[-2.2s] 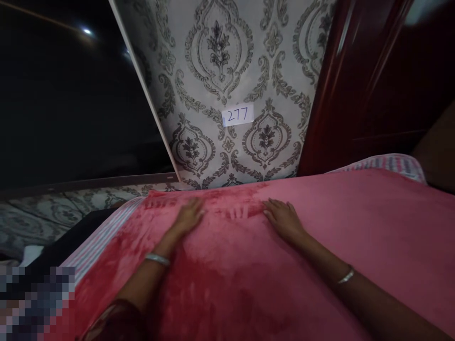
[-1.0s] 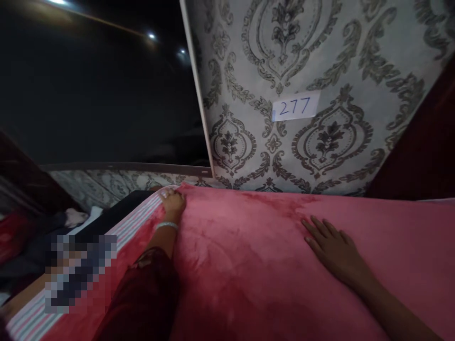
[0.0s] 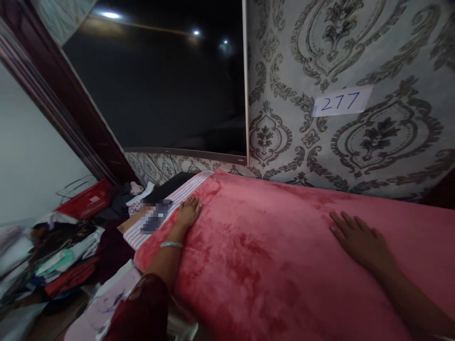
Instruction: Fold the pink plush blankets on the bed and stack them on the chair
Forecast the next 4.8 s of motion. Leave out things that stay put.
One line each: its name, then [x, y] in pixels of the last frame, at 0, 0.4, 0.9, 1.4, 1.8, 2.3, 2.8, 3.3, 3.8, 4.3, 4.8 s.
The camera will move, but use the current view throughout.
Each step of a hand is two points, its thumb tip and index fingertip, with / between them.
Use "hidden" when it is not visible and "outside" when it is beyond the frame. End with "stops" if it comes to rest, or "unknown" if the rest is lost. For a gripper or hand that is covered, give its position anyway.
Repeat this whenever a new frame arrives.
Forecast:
left hand: [202, 206]/[200, 201] [204, 234]/[205, 219] [205, 251]/[207, 236] [229, 283]/[227, 255] [161, 257]/[165, 241] [228, 253]/[229, 230] [181, 236]/[180, 224] [200, 313]/[208, 269] [147, 259]/[160, 241] [217, 271]/[221, 245] [234, 270]/[233, 245]
right hand: [333, 227]/[331, 215] [333, 227]/[332, 216] [328, 298]/[319, 270] [332, 329]/[323, 292] [332, 328]/[323, 291] [330, 328]/[321, 291] [333, 329]/[323, 292] [334, 331]/[325, 293] [335, 329]/[325, 291] [328, 321]/[321, 287] [345, 324]/[332, 287]

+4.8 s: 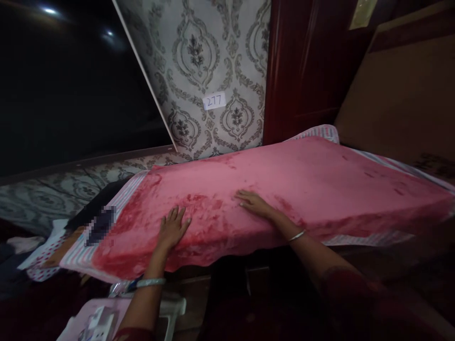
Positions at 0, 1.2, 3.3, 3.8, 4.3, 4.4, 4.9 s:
pink plush blanket: [267, 194] [267, 194] [230, 194] [240, 191] [237, 190] stops
left hand: [188, 219]/[184, 209] [189, 222]/[184, 212] [136, 213]/[142, 207] [140, 208]/[143, 208] [139, 209]/[142, 209] [138, 208]/[141, 209] [130, 207]/[134, 207]
right hand: [240, 204]/[235, 196] [264, 205]/[263, 195] unknown

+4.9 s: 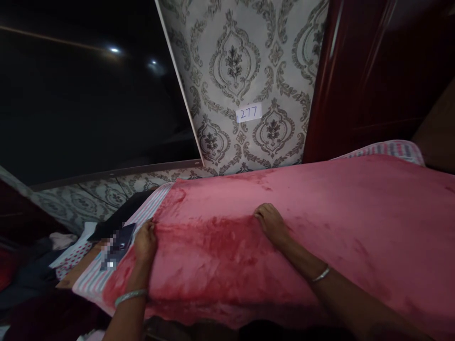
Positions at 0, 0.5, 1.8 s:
right hand: [255, 213]/[255, 219] [249, 226]/[249, 214] [248, 230]/[253, 225]

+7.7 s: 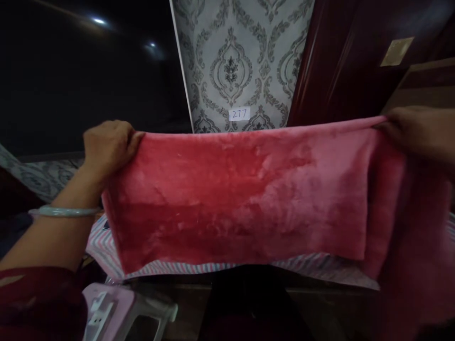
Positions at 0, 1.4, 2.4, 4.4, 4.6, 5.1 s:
pink plush blanket: [277, 194] [249, 204] [255, 197] stops
left hand: [142, 134]/[133, 136] [183, 168]/[178, 171] [166, 186]/[164, 190] [165, 198]/[160, 200] [165, 199]/[160, 200] [167, 196]/[168, 195]
right hand: [362, 126]/[368, 127] [278, 157]/[281, 159] [272, 181]/[270, 179] [264, 222]/[254, 217] stops

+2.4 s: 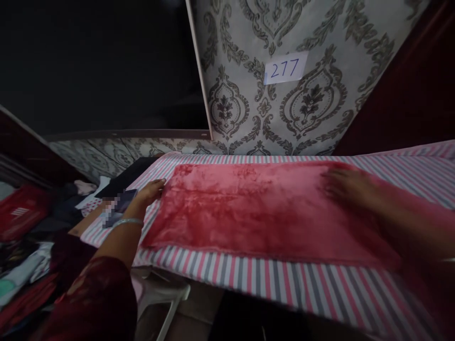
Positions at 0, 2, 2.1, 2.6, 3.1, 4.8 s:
left hand: [169, 179]/[168, 183] [166, 197]/[163, 196] [168, 198]/[163, 196] [169, 195]/[171, 192] [170, 201]/[173, 196] unknown
right hand: [323, 186]/[319, 180] [304, 253]/[287, 240] stops

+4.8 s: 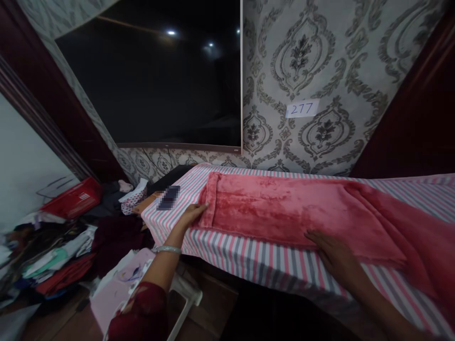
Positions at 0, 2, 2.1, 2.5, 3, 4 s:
pink plush blanket: hidden [284, 207] [284, 207] [284, 207] [293, 206] [300, 206]
right hand: [319, 247]/[304, 235] [298, 250]/[281, 238] [300, 252]/[284, 240] outside outside outside

